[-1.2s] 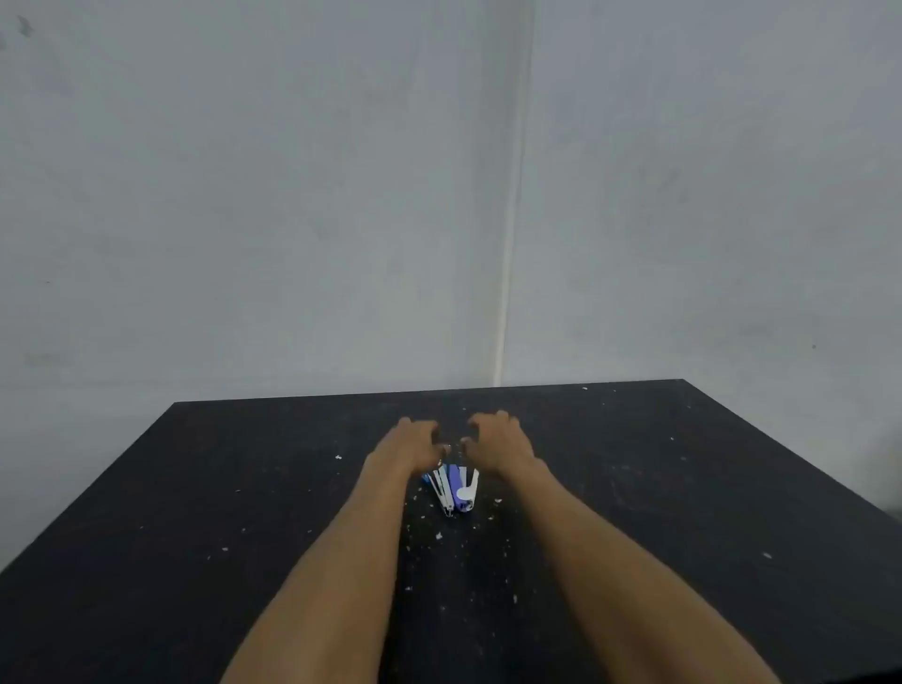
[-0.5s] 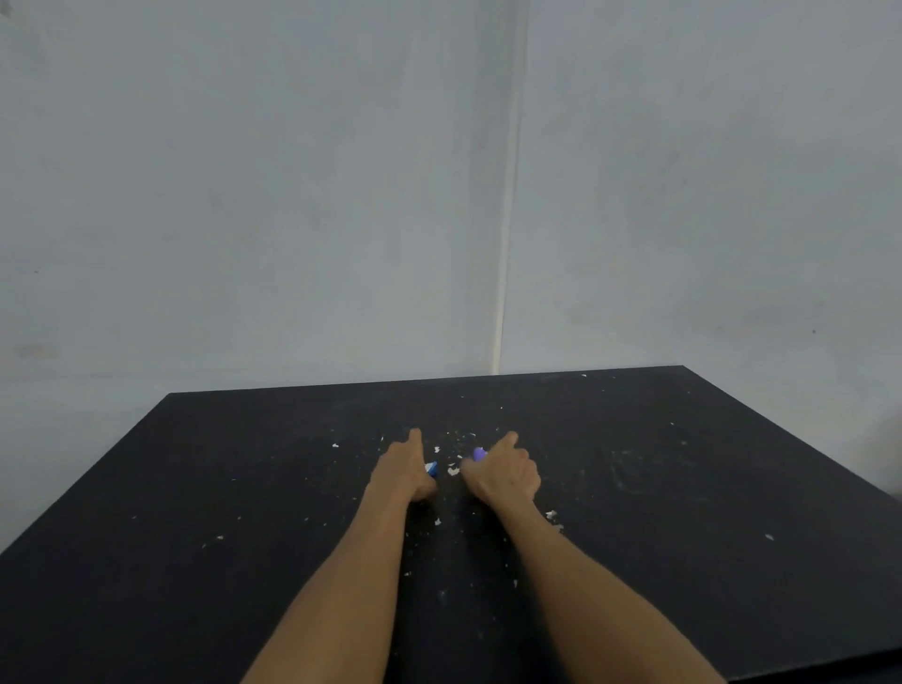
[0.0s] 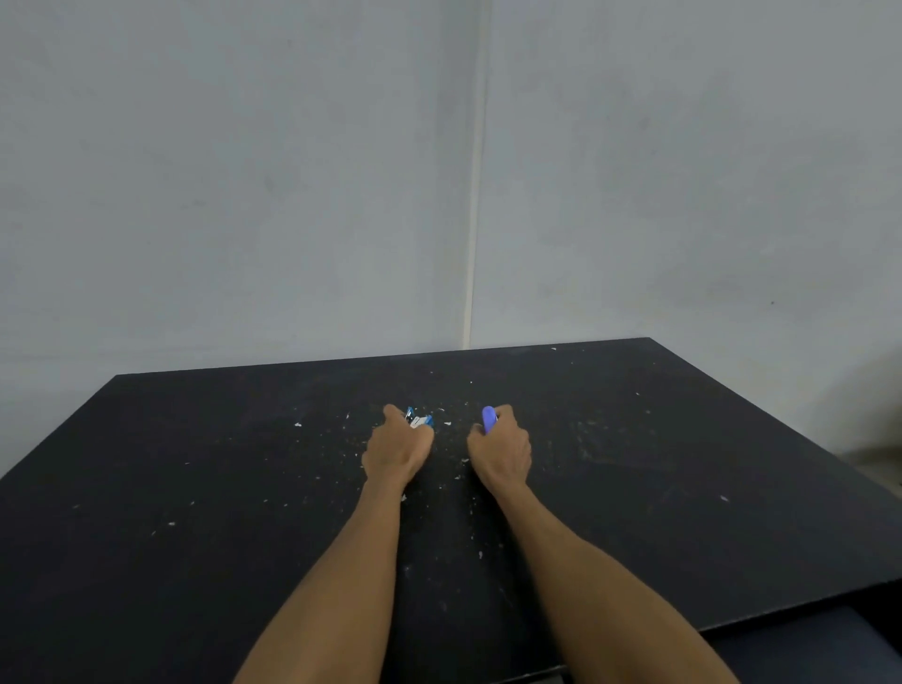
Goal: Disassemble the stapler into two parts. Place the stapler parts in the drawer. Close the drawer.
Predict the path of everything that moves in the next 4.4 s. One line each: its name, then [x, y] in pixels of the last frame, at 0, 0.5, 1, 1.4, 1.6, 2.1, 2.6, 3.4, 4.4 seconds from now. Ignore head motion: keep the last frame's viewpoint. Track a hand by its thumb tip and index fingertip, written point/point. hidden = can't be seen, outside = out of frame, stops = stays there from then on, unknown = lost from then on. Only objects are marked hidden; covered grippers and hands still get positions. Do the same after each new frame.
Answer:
blue and white stapler part: [419, 420] [508, 425] [643, 458] [755, 487] [768, 500] [811, 530] [789, 597] outside hidden
purple and white stapler part: [489, 419] [569, 443] [770, 505] outside [896, 613] [836, 640] [864, 661] [864, 661] hidden
black desk drawer: [803, 649] [803, 649] [803, 649] [803, 649] [803, 649] [803, 649] outside outside [773, 639]
left hand: [420, 430]/[403, 424] [533, 416]/[507, 441] [671, 454]/[622, 443] [793, 487]/[730, 473] [807, 503]/[744, 484] [842, 537]/[804, 509] outside/[795, 653] [682, 512]/[643, 475] [648, 501]/[613, 461]
right hand: [478, 429]/[488, 428] [565, 436]/[570, 445] [774, 507]/[779, 514] outside [863, 640]/outside [850, 638]/[861, 643] outside outside [773, 594]/[768, 577]

